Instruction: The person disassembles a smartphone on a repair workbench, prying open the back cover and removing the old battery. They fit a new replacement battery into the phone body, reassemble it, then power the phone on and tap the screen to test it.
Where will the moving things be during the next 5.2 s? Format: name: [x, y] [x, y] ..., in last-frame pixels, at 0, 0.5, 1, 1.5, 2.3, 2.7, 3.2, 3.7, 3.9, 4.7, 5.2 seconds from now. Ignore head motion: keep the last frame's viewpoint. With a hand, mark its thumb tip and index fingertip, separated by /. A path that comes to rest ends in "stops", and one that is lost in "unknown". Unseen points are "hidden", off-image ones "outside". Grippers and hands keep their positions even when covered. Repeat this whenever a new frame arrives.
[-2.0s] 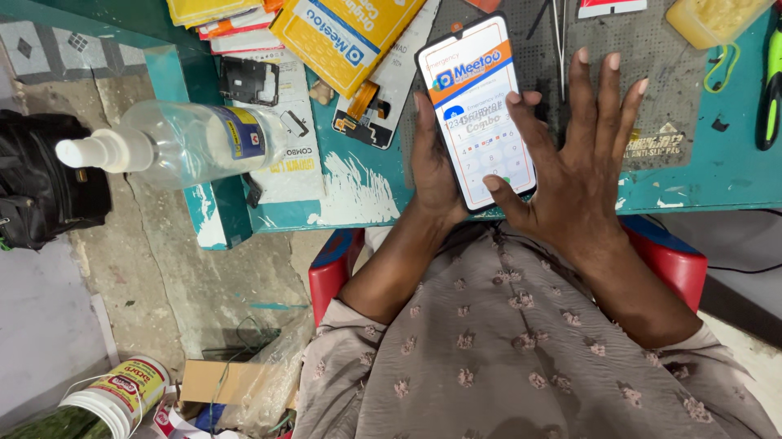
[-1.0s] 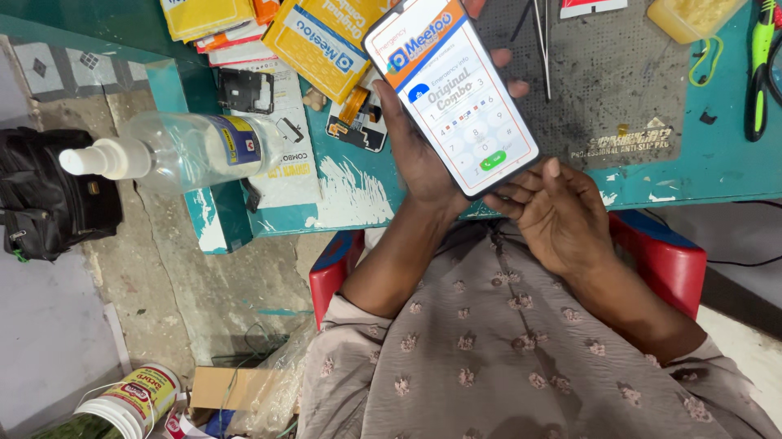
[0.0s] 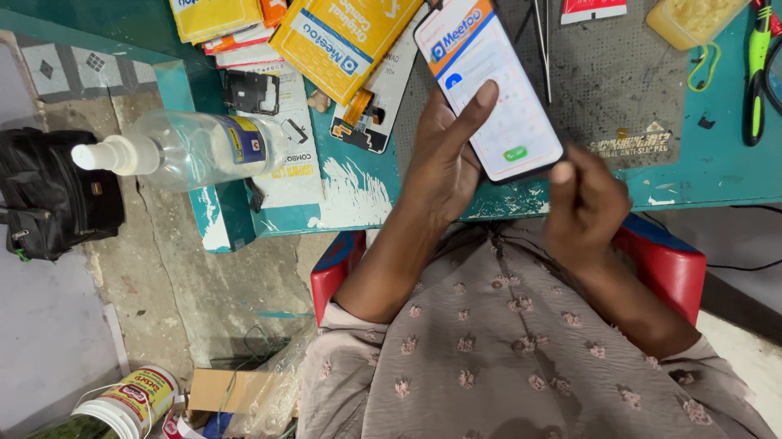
smartphone with exposed battery: [489, 85] [438, 118] [436, 121] [433, 128] [434, 136] [446, 124] [439, 124] [440, 138] [443, 140] [476, 87] [476, 85]
left hand: [488, 95]/[485, 69] [387, 154]/[458, 104] [388, 153]/[456, 105] [382, 167]/[456, 112] [396, 185]/[465, 132] [392, 162]/[469, 115] [381, 159]/[463, 114] [380, 177]/[461, 128] [382, 179]/[461, 133] [509, 103]/[482, 62] [390, 97]/[494, 62]
right hand: [559, 161]/[558, 140] [484, 252]/[516, 194] [468, 260]/[492, 201] [486, 265]/[516, 222] [483, 247]/[486, 246] [499, 234]/[496, 233] [493, 245]/[491, 239] [484, 247]/[490, 244] [485, 250]/[490, 247] [535, 193]/[539, 144] [565, 167]/[542, 131]

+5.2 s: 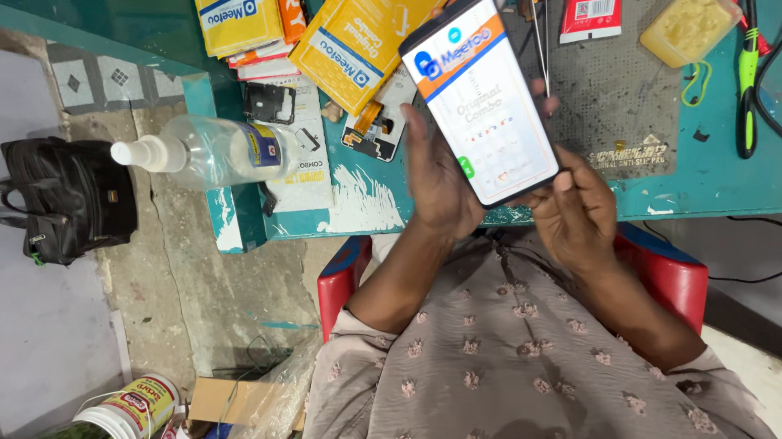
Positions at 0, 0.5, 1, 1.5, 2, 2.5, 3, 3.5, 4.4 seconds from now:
smartphone with exposed battery: [480, 100] [480, 102] [483, 102] [486, 129] [490, 131] [487, 139] [493, 140] [489, 138] [487, 137]
left hand: [399, 110]/[497, 79] [415, 108]/[509, 84] [417, 104]/[517, 88] [426, 118]/[510, 111] [434, 121]/[509, 114] [429, 130]/[514, 124] [437, 126]/[521, 126] [432, 126]/[522, 131] [431, 127]/[519, 122]
right hand: [567, 179]/[544, 144] [514, 187]/[528, 138] [513, 195]/[526, 143] [528, 151]/[538, 103] [512, 162]/[500, 120] [541, 198]/[531, 163] [540, 157]/[552, 82] [533, 213]/[525, 172] [546, 220]/[537, 194]

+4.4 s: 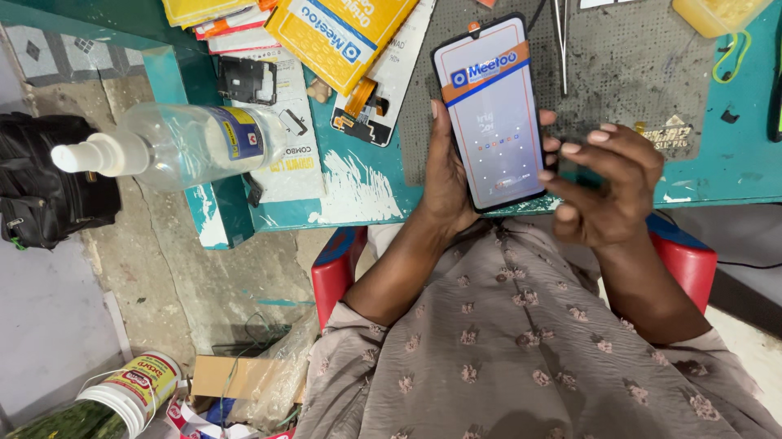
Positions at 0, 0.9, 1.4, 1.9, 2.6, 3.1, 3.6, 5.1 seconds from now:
smartphone with exposed battery: [490, 113] [485, 118] [491, 117] [492, 114] [483, 111] [474, 113] [474, 111] [466, 107]
left hand: [429, 102]/[524, 96] [422, 109]/[513, 101] [425, 103]/[521, 97] [432, 102]/[527, 102] [422, 110]/[503, 92] [411, 117]/[499, 89] [414, 117]/[491, 90] [402, 113]/[489, 83]
right hand: [551, 204]/[542, 176] outside [494, 139]/[540, 27] [504, 141]/[547, 52] [467, 198]/[494, 125] [490, 230]/[518, 159] [473, 201]/[517, 116] [468, 268]/[540, 171]

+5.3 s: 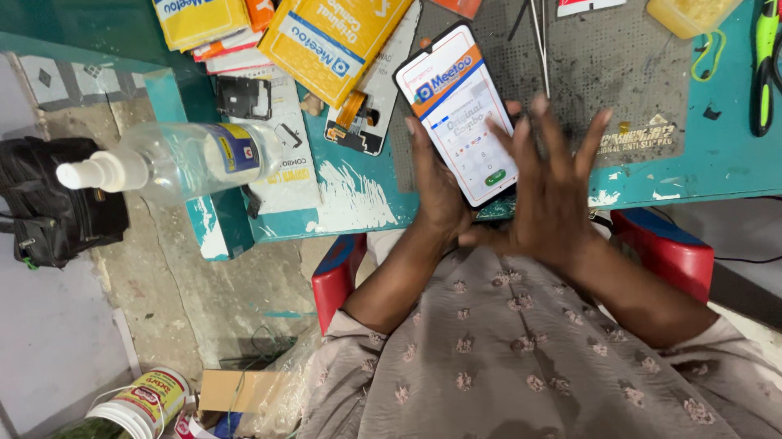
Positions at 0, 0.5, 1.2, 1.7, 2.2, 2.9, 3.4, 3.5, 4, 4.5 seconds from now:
left hand: [401, 123]/[474, 89] [408, 115]/[469, 76] [410, 119]/[503, 98] [407, 123]/[495, 96] [413, 121]/[480, 88] [410, 122]/[495, 97] [402, 119]/[490, 96] [405, 122]/[491, 97] [413, 121]/[488, 98] [410, 122]/[482, 93]
right hand: [451, 238]/[517, 130] [423, 199]/[485, 66] [487, 291]/[525, 184] [475, 280]/[540, 184] [431, 226]/[499, 96] [460, 277]/[504, 167] [480, 285]/[536, 198] [473, 285]/[533, 197] [441, 234]/[499, 112] [438, 252]/[499, 128]

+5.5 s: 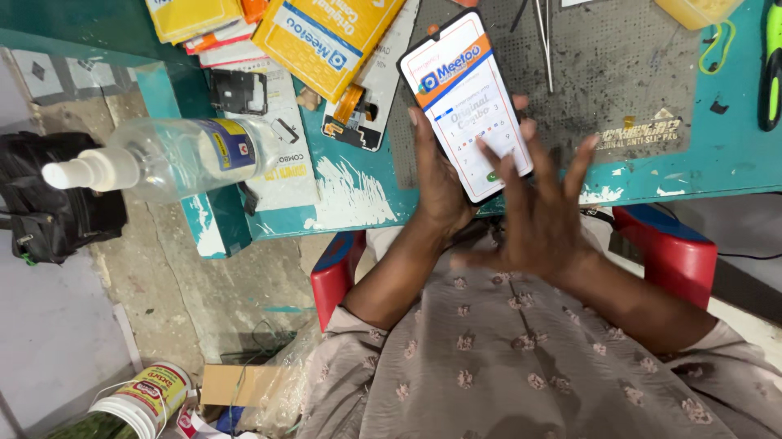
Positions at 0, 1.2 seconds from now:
right hand: [457, 254]/[517, 142] [490, 242]/[507, 161]

